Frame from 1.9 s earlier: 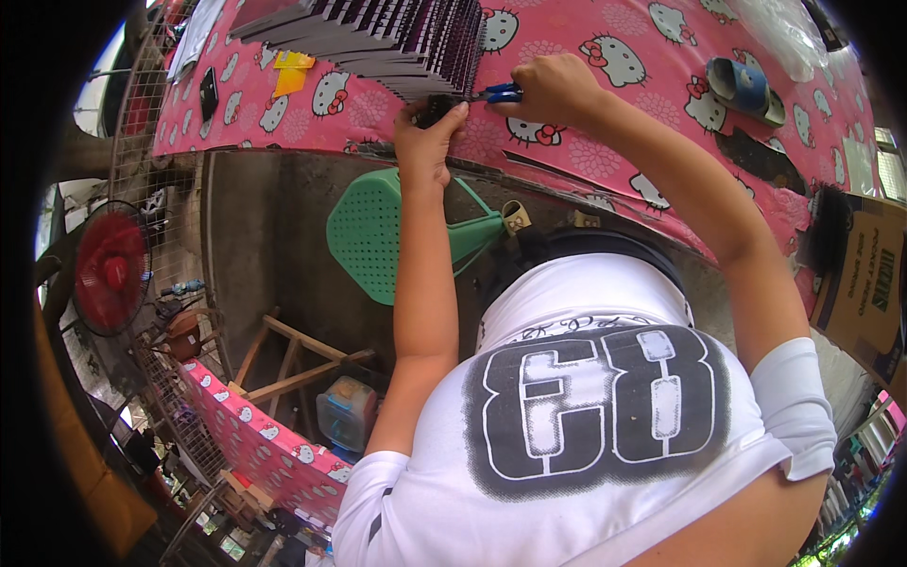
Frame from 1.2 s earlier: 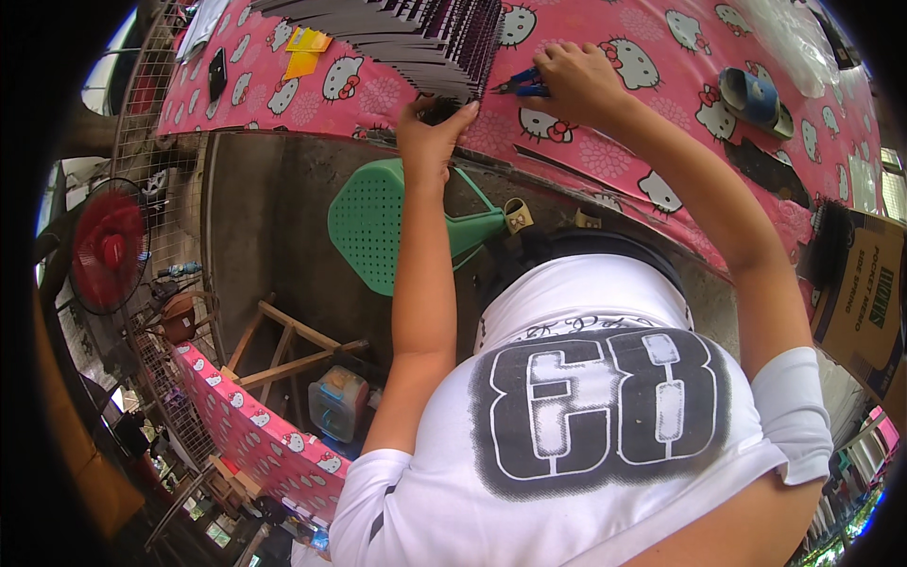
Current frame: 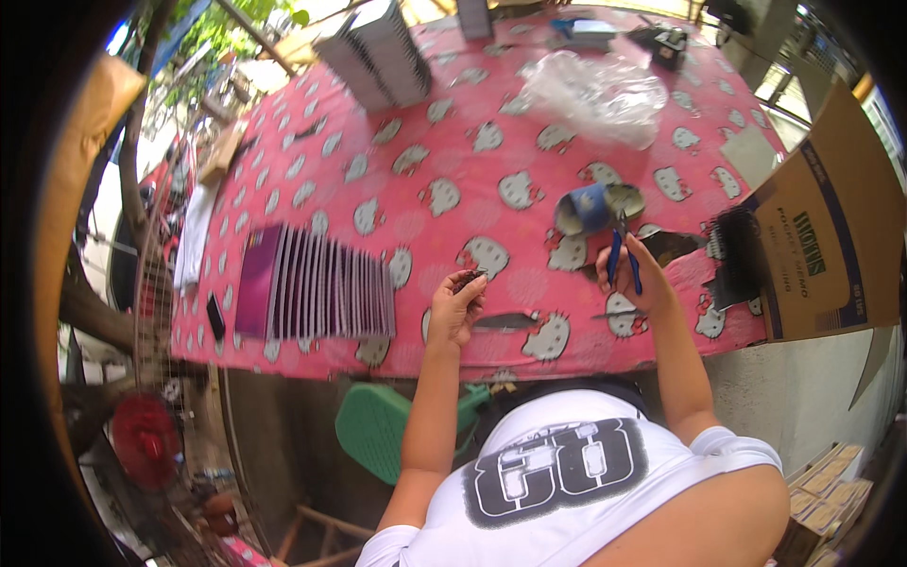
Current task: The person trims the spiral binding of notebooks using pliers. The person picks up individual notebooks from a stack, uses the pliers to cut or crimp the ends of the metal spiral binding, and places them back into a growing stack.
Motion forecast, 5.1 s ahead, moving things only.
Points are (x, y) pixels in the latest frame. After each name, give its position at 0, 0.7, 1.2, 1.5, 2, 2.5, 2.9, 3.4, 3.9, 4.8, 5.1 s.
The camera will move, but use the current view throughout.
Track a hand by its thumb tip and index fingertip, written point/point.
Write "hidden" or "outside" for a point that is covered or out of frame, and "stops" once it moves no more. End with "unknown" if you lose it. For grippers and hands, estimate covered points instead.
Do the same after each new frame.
blue-handled cutting pliers: (622, 249) (649, 261) (543, 262) (339, 313) (322, 324) (328, 327) (333, 334) (345, 334) (346, 336) (349, 328) (365, 323)
bunch of black wire clippings: (469, 282) (601, 95) hidden hidden hidden hidden hidden hidden hidden hidden hidden
left hand: (479, 275)/(468, 271) (608, 86)/(572, 72) (260, 209)/(224, 189) (297, 262)/(280, 222) (290, 258)/(283, 226) (294, 270)/(275, 228) (313, 282)/(282, 220) (314, 288)/(280, 219) (310, 300)/(272, 222) stops
right hand: (629, 231)/(602, 261) (660, 244)/(631, 267) (547, 251)/(531, 262) (350, 333)/(331, 298) (318, 336)/(318, 321) (337, 340)/(319, 304) (335, 340)/(339, 323) (341, 339)/(349, 326) (342, 333)/(354, 328) (350, 337)/(352, 317) (368, 340)/(361, 309)

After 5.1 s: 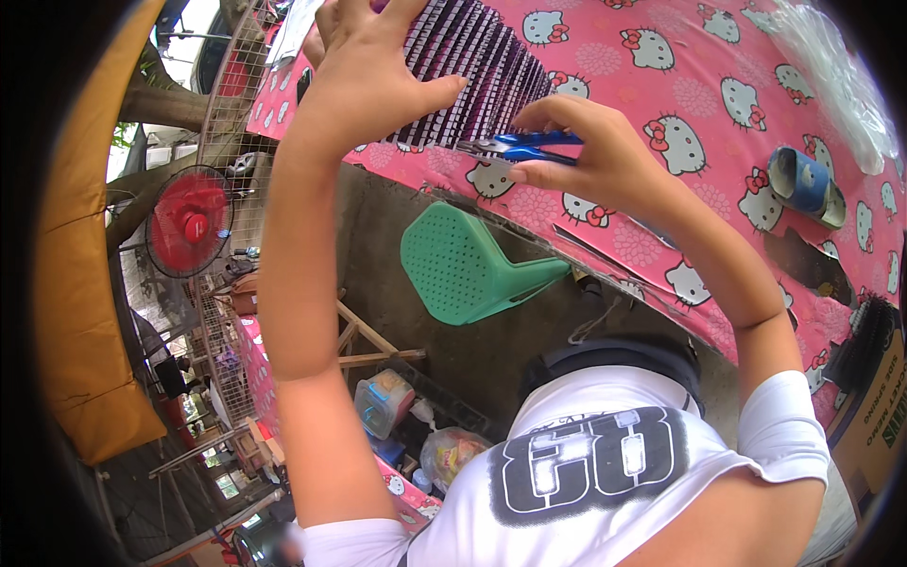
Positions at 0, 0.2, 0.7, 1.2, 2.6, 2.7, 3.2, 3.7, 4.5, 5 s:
blue-handled cutting pliers: (522, 146) (527, 141) (502, 137) (506, 137) (525, 165) (524, 166) (515, 142) (531, 141) (538, 141) (535, 161)
left hand: (442, 84)/outside (457, 104)/outside (455, 99)/outside (454, 101)/outside (438, 121)/(487, 90) (425, 107)/(501, 91) (416, 111)/(484, 92) (444, 110)/(492, 107) (454, 121)/(498, 113) (454, 121)/(499, 113)
right hand: (516, 171)/(522, 125) (528, 169)/(527, 122) (496, 158)/(500, 122) (505, 155)/(514, 117) (497, 158)/(518, 151) (499, 158)/(521, 154) (516, 157)/(521, 130) (529, 161)/(528, 118) (527, 168)/(534, 131) (519, 161)/(536, 150)

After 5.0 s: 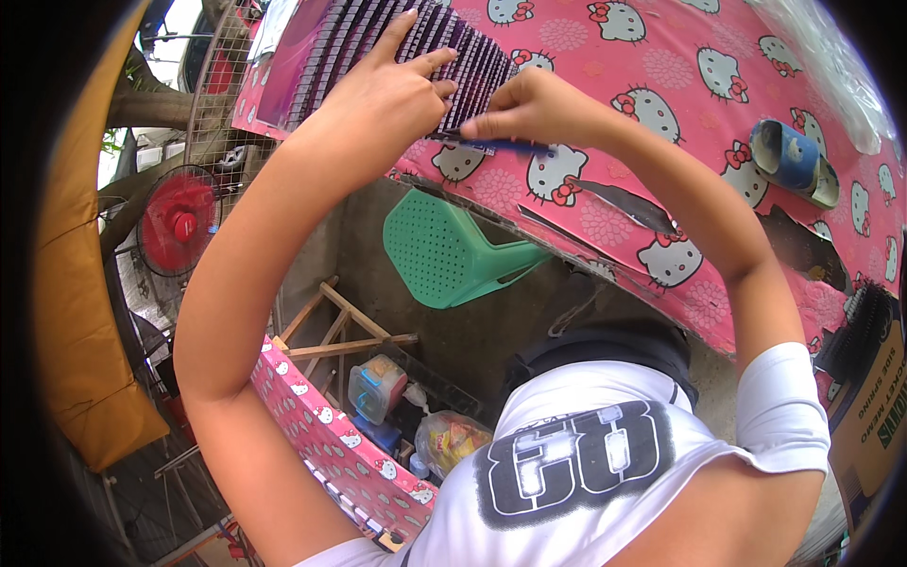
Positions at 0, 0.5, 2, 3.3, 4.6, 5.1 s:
blue-handled cutting pliers: (490, 143) (483, 131) (495, 138) (511, 140) (521, 143) (527, 155)
left hand: (401, 110)/(449, 98) (393, 112)/(444, 95) (424, 114)/(475, 94) (432, 112)/(484, 99) (451, 129)/(492, 108) (454, 131)/(496, 110)
right hand: (471, 144)/(494, 132) (477, 143)/(483, 111) (490, 152)/(508, 133) (503, 155)/(515, 129) (519, 158)/(520, 123) (501, 147)/(522, 145)

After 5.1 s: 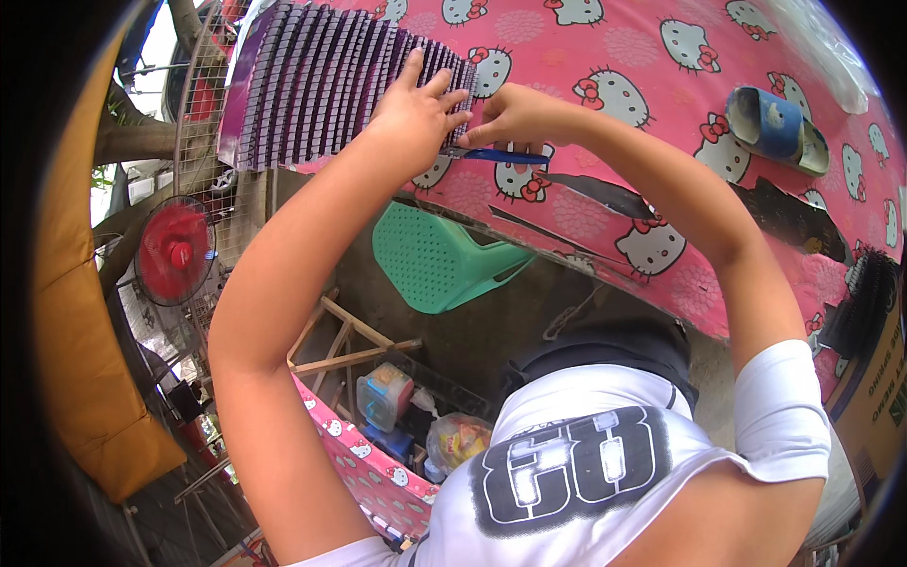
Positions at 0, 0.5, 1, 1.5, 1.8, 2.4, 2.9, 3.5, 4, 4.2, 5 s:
blue-handled cutting pliers: (493, 155) (483, 141) (482, 135) (489, 142) (488, 144) (486, 157) (478, 155) (476, 157) (468, 157) (482, 156) (493, 169)
left hand: (417, 139)/(459, 112) (420, 131)/(456, 112) (422, 132)/(460, 115) (422, 133)/(460, 119) (422, 133)/(461, 117) (424, 133)/(462, 119) (424, 136)/(453, 121) (439, 133)/(454, 121) (436, 136)/(467, 127) (439, 137)/(461, 130) (445, 138)/(463, 134)
right hand: (464, 150)/(489, 144) (486, 156)/(488, 124) (482, 154)/(496, 128) (495, 156)/(489, 120) (495, 155)/(496, 122) (466, 140)/(500, 143) (484, 159)/(492, 131) (493, 155)/(488, 124) (481, 160)/(492, 138) (503, 163)/(492, 127) (477, 157)/(501, 152)

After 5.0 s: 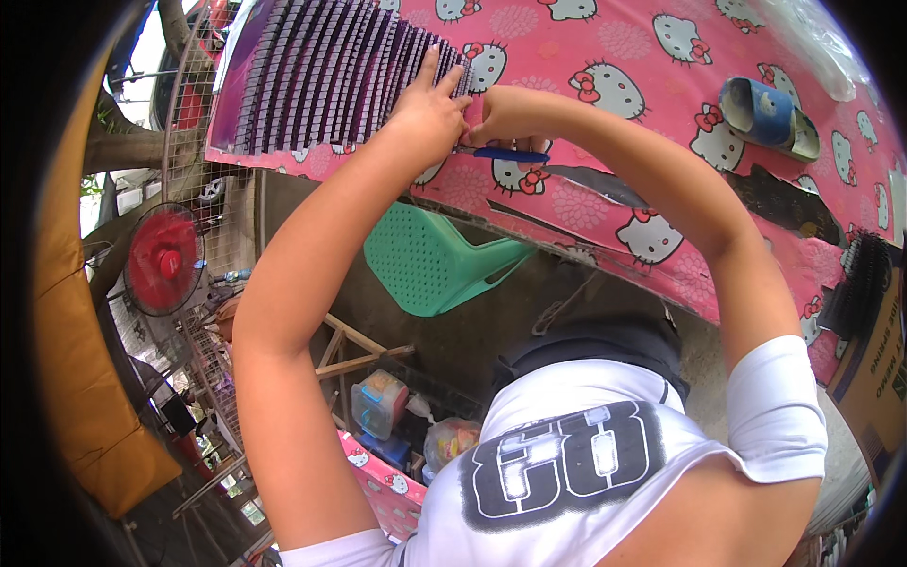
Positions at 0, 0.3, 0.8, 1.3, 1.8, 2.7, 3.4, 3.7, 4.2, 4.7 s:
blue-handled cutting pliers: (499, 152) (484, 143) (469, 144) (470, 150) (669, 122) (679, 101) stops
stack of purple spiral notebooks: (337, 77) (337, 75) (335, 70) (329, 71) (329, 71) (411, 45) (387, 38) (380, 39) (348, 42) (326, 39)
left hand: (439, 134)/(457, 130) (444, 136)/(455, 132) (448, 139)/(452, 128) (453, 252)/(453, 219) (369, 132)/(388, 128) (472, 125)/(493, 106) (368, 121)/(400, 91) (350, 131)/(382, 95) (257, 127)/(314, 61) (213, 116)/(265, 64)
right hand: (473, 152)/(496, 147) (499, 156)/(491, 120) (498, 157)/(487, 123) (475, 141)/(506, 137) (654, 143)/(682, 111) (537, 91)/(515, 100) (451, 12)/(445, 31) outside/(455, 1) (322, 53)/outside outside

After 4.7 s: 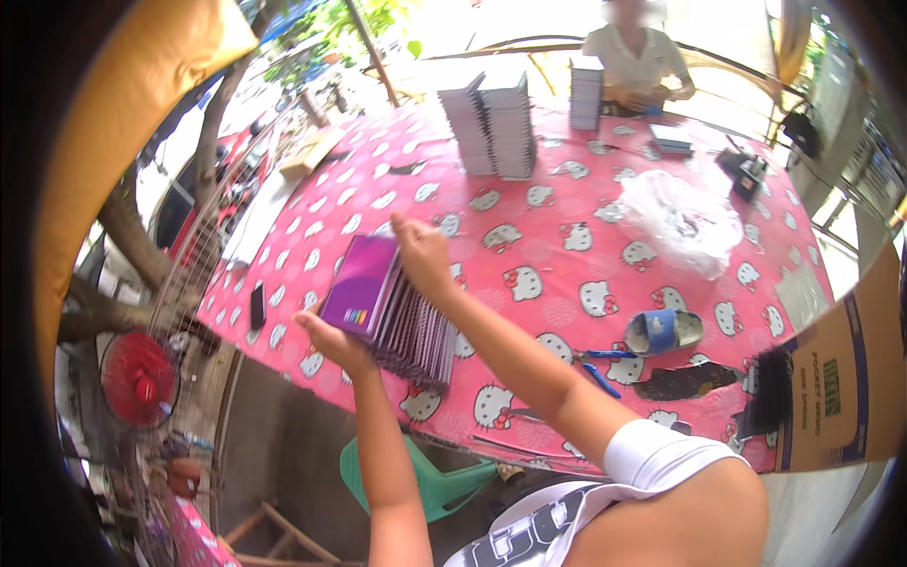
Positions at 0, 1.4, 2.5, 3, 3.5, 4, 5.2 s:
blue-handled cutting pliers: (597, 364) (514, 342) (427, 341) (420, 344) (416, 348) (434, 341) (444, 346)
left hand: (289, 319)/(327, 294) (393, 347)/(364, 343) (385, 352)/(368, 344) (380, 352)/(367, 345) (382, 355)/(375, 352) (358, 358)/(360, 358) (386, 358)/(382, 360)
right hand: (400, 209)/(404, 238) (516, 354)/(519, 327) (429, 350)/(461, 313) (426, 358)/(461, 323) (419, 357)/(455, 326) (434, 354)/(466, 314) (445, 354)/(466, 321)

